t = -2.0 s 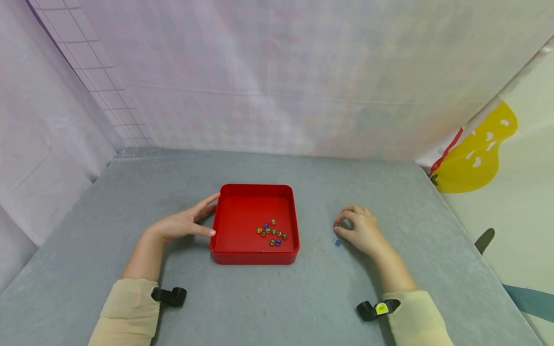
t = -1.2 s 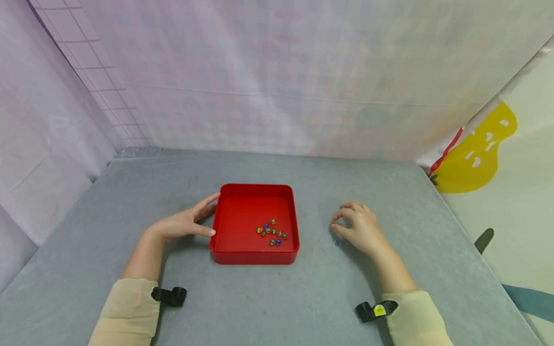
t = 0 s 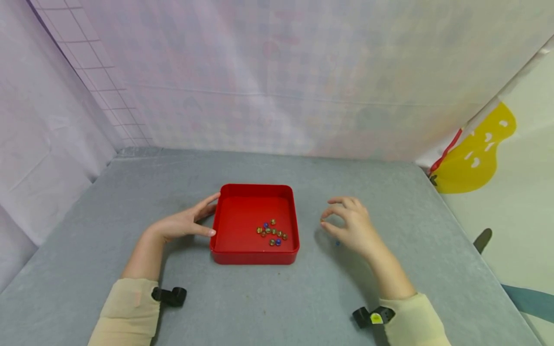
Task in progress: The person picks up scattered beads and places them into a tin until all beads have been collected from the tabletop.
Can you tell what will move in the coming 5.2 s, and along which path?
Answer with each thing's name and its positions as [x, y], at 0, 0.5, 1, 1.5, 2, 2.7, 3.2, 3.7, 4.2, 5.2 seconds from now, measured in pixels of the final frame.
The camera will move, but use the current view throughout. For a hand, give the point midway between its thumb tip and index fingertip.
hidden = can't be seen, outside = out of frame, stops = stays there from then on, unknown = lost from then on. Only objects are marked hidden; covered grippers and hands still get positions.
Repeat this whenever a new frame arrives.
small gold bead: [321, 221] [312, 225] [306, 227] [299, 232] [294, 236] [284, 243] stops
right hand: [329, 221] [319, 224] [313, 228] [307, 232] [300, 236] [298, 237] [298, 235] [302, 233] [309, 228] [328, 221]

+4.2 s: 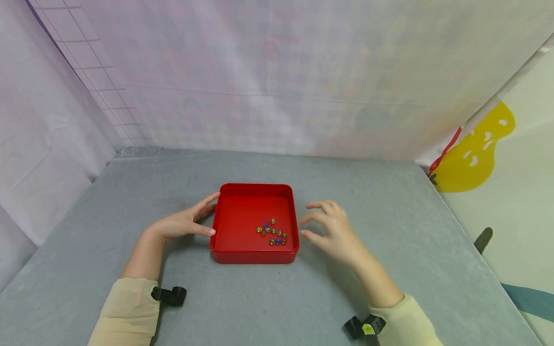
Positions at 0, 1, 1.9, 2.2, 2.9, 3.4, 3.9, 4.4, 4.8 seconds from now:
right hand: [309, 227] [328, 220] [343, 232] [345, 238] [343, 242] [344, 242] [345, 242] [345, 239] [345, 236]

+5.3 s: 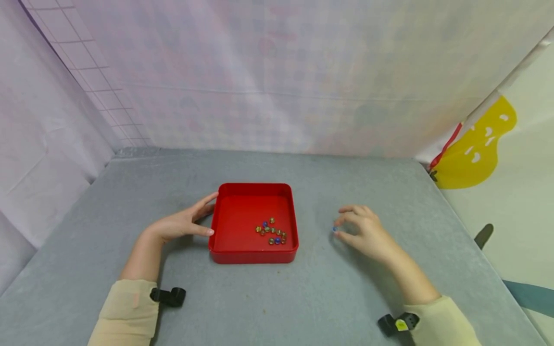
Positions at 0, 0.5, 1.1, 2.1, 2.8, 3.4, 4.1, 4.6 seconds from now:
small blue bead: [335, 229] [330, 224] [321, 217] [303, 212] [289, 214] [282, 215] [284, 216] hidden
right hand: [342, 230] [337, 225] [329, 218] [310, 214] [297, 216] [291, 216] stops

